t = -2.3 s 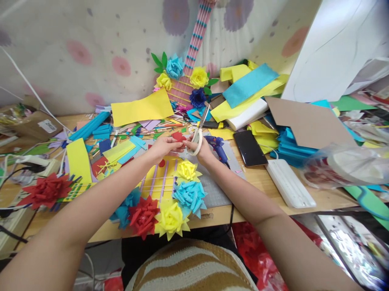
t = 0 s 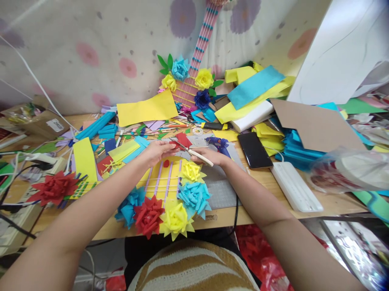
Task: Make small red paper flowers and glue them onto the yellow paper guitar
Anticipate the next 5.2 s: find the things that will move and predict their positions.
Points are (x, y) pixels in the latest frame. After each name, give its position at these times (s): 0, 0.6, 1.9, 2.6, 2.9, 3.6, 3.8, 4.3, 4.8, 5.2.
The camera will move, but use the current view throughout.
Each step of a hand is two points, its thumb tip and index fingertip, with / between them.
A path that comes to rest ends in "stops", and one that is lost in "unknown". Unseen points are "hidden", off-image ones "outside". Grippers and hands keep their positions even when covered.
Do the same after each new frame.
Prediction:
white-handled scissors: (190, 151) (191, 154) (190, 152) (192, 136) (192, 136) (193, 135) (192, 136) (196, 134) (192, 144) (188, 150)
small red paper cutout: (174, 146) (174, 151) (175, 148) (184, 147) (184, 150) (182, 148) (181, 149) (185, 146) (176, 144) (171, 145)
left hand: (177, 146)/(175, 147) (176, 152)/(174, 150) (179, 151)/(177, 150) (190, 152)/(182, 150) (188, 150)/(182, 150) (187, 149)/(181, 149) (187, 148)/(181, 149) (187, 148)/(182, 148) (182, 144)/(178, 144) (177, 146)/(175, 145)
right hand: (189, 159)/(194, 159) (190, 163)/(196, 162) (190, 161)/(193, 156) (184, 152)/(191, 145) (185, 152)/(191, 146) (184, 150)/(191, 146) (183, 150)/(191, 146) (185, 146)/(192, 142) (186, 154)/(192, 148) (187, 163)/(190, 152)

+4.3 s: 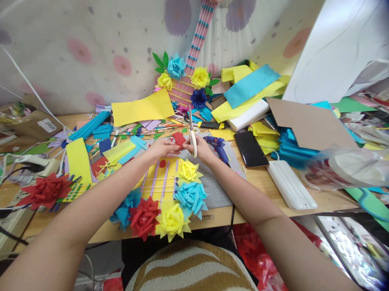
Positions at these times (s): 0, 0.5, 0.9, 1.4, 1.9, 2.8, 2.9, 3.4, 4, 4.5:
white-handled scissors: (192, 133) (188, 144) (185, 150) (185, 149) (185, 150) (190, 139) (187, 137) (190, 133) (188, 134) (185, 136)
small red paper cutout: (181, 146) (172, 144) (167, 145) (168, 144) (167, 145) (176, 147) stops
left hand: (184, 148)/(179, 148) (179, 143)/(174, 144) (173, 146)/(171, 145) (175, 146)/(173, 144) (174, 149)/(172, 146) (178, 146)/(174, 146) (179, 147)/(175, 146) (178, 147)/(174, 147) (177, 146)/(174, 146) (179, 150)/(176, 151)
right hand: (181, 146)/(188, 142) (183, 154)/(189, 148) (184, 163)/(187, 152) (185, 162)/(189, 152) (185, 161)/(191, 154) (181, 150)/(187, 148) (179, 152)/(185, 147) (179, 147)/(186, 143) (176, 150)/(185, 143) (176, 152)/(183, 144)

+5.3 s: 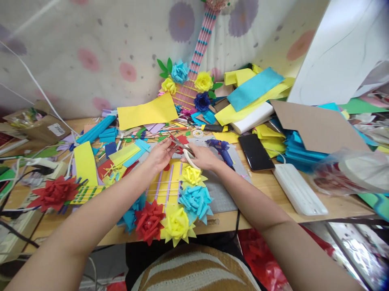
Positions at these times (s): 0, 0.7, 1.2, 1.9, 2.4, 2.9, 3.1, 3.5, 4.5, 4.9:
white-handled scissors: (184, 151) (184, 150) (183, 150) (187, 151) (185, 153) (185, 154) (186, 153) (186, 154) (190, 141) (189, 141)
small red paper cutout: (173, 143) (174, 143) (173, 143) (168, 146) (171, 149) (169, 149) (171, 150) (169, 152) (180, 152) (178, 156)
left hand: (171, 140)/(171, 139) (172, 142)/(172, 141) (173, 142)/(170, 142) (170, 144)/(165, 145) (175, 148)/(170, 148) (175, 150)/(174, 147) (175, 150)/(173, 149) (176, 152)/(173, 150) (187, 159)/(182, 158) (184, 154)/(180, 157)

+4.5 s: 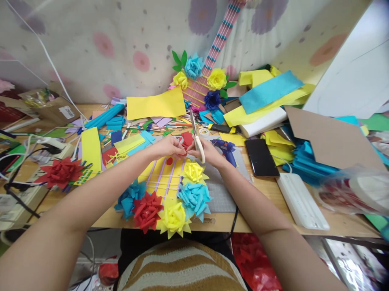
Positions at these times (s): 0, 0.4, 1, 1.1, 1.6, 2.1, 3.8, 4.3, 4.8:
small red paper cutout: (185, 147) (183, 152) (173, 152) (169, 154) (169, 158) (169, 160) stops
left hand: (191, 155)/(186, 154) (188, 150)/(184, 152) (174, 150)/(171, 150) (170, 151)/(167, 151) (169, 156)/(165, 156) (170, 160)/(165, 162) (181, 145)/(177, 144) unknown

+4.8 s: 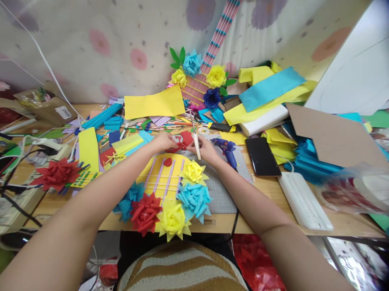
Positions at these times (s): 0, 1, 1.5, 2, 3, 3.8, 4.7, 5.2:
white-handled scissors: (195, 135) (197, 134) (197, 135) (199, 134) (203, 133) (200, 133) (200, 134) (192, 147)
red paper scrap: (176, 148) (184, 148) (184, 148) (186, 146) (187, 145) (181, 144) (184, 146) (172, 135)
left hand: (179, 149)/(175, 147) (185, 149)/(182, 145) (185, 149)/(179, 146) (188, 150)/(183, 145) (190, 149)/(183, 145) (178, 149)/(178, 147) (186, 150)/(185, 149) (176, 136)/(175, 134)

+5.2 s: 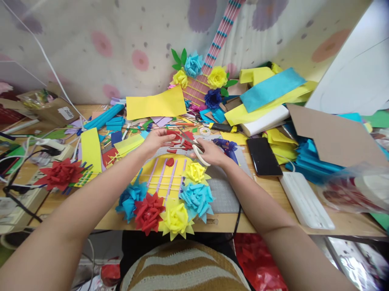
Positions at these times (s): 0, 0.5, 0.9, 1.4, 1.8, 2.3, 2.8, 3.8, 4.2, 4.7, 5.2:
white-handled scissors: (194, 147) (192, 149) (192, 149) (193, 150) (192, 151) (193, 151) (194, 149) (203, 132) (205, 132) (207, 132) (198, 133)
red paper scrap: (174, 135) (173, 145) (174, 145) (176, 144) (174, 144) (174, 145) (171, 142) (190, 142) (190, 144) (193, 147) (187, 148)
left hand: (178, 136)/(177, 134) (182, 143)/(179, 141) (182, 144)/(180, 143) (182, 147)/(180, 144) (180, 149)/(178, 148) (176, 151)/(178, 150) (175, 146)/(174, 144) (191, 153)/(188, 141) (193, 147)/(190, 142) (193, 148)/(194, 148) (190, 153)/(187, 150)
right hand: (190, 156)/(196, 150) (189, 159)/(192, 152) (190, 160)/(193, 155) (191, 161)/(196, 157) (191, 161)/(198, 158) (192, 161)/(200, 158) (192, 158)/(198, 156) (190, 146)/(197, 144) (192, 142)/(198, 142) (193, 145)/(198, 139) (187, 149)/(196, 143)

